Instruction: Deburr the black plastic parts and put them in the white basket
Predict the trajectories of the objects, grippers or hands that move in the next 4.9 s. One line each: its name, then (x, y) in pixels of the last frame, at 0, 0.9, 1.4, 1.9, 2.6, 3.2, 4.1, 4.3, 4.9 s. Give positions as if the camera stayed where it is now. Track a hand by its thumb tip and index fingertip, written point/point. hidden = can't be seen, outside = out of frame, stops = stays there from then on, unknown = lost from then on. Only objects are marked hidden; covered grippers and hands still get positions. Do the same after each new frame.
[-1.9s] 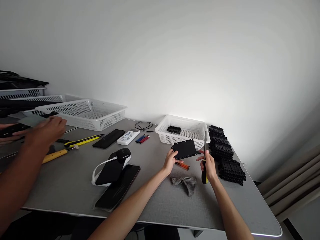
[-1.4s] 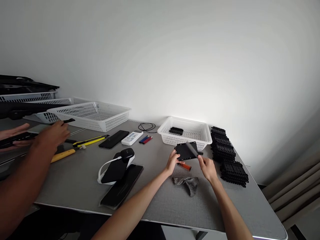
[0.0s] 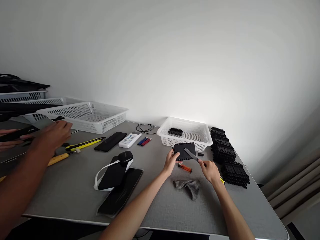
black plastic plate with toothed edges: (185, 151) (181, 151) (185, 150) (185, 153) (189, 155) (184, 158) stops
metal file with black and yellow handle: (201, 163) (201, 163) (203, 156) (200, 163) (198, 163) (199, 165) stops
left hand: (179, 152)/(176, 146) (177, 149)/(173, 144) (182, 152)/(180, 148) (182, 155)/(180, 154) (183, 163)/(189, 163) (186, 158)/(181, 149) (179, 160)/(181, 159) (179, 161)/(181, 160) (178, 159)/(179, 158)
right hand: (199, 160)/(202, 170) (198, 160)/(202, 172) (203, 156)/(205, 168) (198, 160)/(204, 171) (193, 164)/(193, 168) (195, 166)/(193, 166) (197, 162)/(205, 171) (197, 163)/(204, 171) (197, 163)/(206, 172)

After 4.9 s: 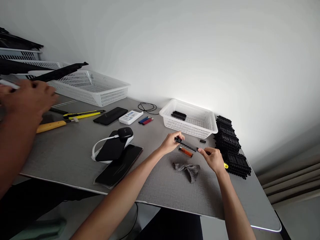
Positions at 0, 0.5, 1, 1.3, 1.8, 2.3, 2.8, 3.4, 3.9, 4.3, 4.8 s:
black plastic plate with toothed edges: (186, 145) (185, 141) (194, 145) (196, 140) (189, 141) (188, 145) (188, 145) (186, 140) (184, 138) stops
metal file with black and yellow handle: (203, 152) (207, 146) (211, 154) (214, 150) (204, 146) (204, 153) (204, 153) (207, 154) (206, 152) (201, 155) (200, 156)
left hand: (179, 143)/(181, 142) (179, 140)/(179, 139) (183, 146)/(191, 144) (185, 142)/(189, 129) (188, 141)/(181, 134) (189, 146)/(184, 140) (189, 146)/(184, 140) (186, 143)/(181, 137) (181, 135)/(179, 132) (180, 133)/(176, 130) (181, 134)/(177, 130)
right hand: (199, 150)/(207, 159) (206, 145)/(210, 156) (203, 146)/(204, 148) (206, 144)/(206, 143) (203, 145)/(201, 147) (199, 147)/(207, 159) (199, 147)/(207, 160) (201, 147)/(211, 159) (202, 149)/(202, 146) (200, 157)/(196, 153) (198, 156)/(196, 154)

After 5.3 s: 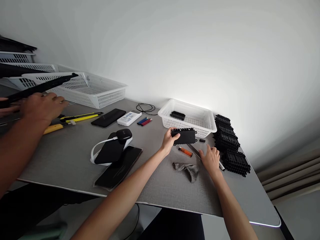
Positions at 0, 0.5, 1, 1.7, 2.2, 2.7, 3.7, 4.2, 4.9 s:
black plastic plate with toothed edges: (184, 136) (185, 137) (184, 137) (182, 137) (183, 137) (186, 146) (182, 143) (182, 157) (190, 145)
grey cloth: (187, 169) (187, 169) (187, 169) (187, 169) (201, 160) (199, 152) (203, 160) (205, 168) (199, 137)
left hand: (181, 134)/(177, 131) (181, 135)/(178, 131) (181, 135)/(177, 132) (174, 137)/(174, 134) (176, 136)/(175, 135) (181, 138)/(185, 134) (175, 132)/(185, 134) (172, 147)/(187, 148) (183, 133)/(193, 136)
right hand: (201, 151)/(208, 145) (199, 152)/(204, 146) (201, 150)/(203, 146) (193, 157)/(187, 158) (199, 154)/(197, 156) (196, 148)/(195, 146) (204, 149)/(203, 153) (207, 159)/(204, 159) (203, 140)/(199, 132)

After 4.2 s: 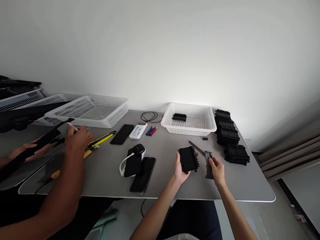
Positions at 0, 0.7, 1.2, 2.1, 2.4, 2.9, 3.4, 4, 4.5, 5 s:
black plastic plate with toothed edges: (189, 159) (194, 147) (196, 130) (186, 122) (193, 126) (182, 121) (193, 128) (188, 125) (186, 123) (192, 130)
grey cloth: (209, 165) (200, 140) (200, 137) (192, 131) (202, 120) (190, 138) (200, 123) (195, 137) (187, 136) (200, 123)
left hand: (179, 152)/(192, 150) (186, 138)/(196, 138) (188, 120)/(199, 121) (178, 113)/(188, 113) (186, 116)/(194, 118) (175, 111)/(184, 111) (189, 119)/(195, 119) (183, 115)/(188, 118) (182, 113)/(188, 118) (187, 119)/(190, 121)
right hand: (209, 159)/(208, 156) (204, 142)/(200, 135) (206, 142)/(201, 131) (199, 132)/(191, 127) (206, 122)/(205, 113) (197, 135)/(188, 133) (202, 129)/(198, 120) (201, 129)/(194, 129) (193, 136)/(188, 130) (204, 126)/(202, 118)

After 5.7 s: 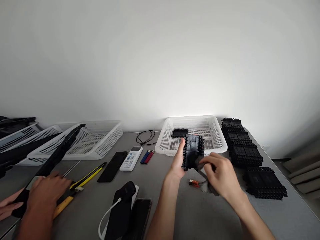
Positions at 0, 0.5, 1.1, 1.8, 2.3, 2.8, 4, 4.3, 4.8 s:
black plastic plate with toothed edges: (193, 152) (191, 149) (201, 156) (200, 158) (190, 151) (198, 153) (189, 149) (199, 156) (185, 147)
grey cloth: (204, 173) (193, 162) (205, 143) (204, 144) (200, 173) (200, 149) (190, 171) (205, 164) (199, 165)
left hand: (183, 138)/(195, 140) (180, 137)/(193, 136) (194, 144)/(201, 142) (192, 144)/(201, 144) (178, 137)/(192, 137) (188, 140)/(202, 142) (181, 137)/(192, 142) (193, 141)/(204, 144) (175, 137)/(190, 139)
right hand: (206, 162)/(198, 163) (197, 169)/(188, 159) (212, 151)/(209, 138) (203, 157)/(195, 147) (202, 164)/(193, 166) (198, 161)/(191, 149) (196, 178)/(183, 172) (210, 156)/(204, 138) (205, 168)/(192, 163)

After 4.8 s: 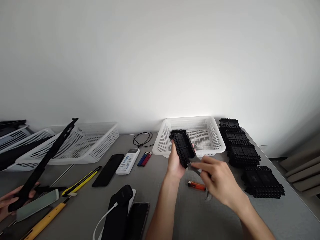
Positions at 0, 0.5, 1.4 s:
black plastic plate with toothed edges: (183, 148) (192, 153) (190, 159)
grey cloth: (198, 167) (208, 161) (204, 150)
left hand: (173, 138)/(188, 140) (192, 144)/(188, 141) (190, 145)/(188, 145)
right hand: (204, 169)/(190, 165) (211, 152)/(204, 141) (208, 156)/(199, 148)

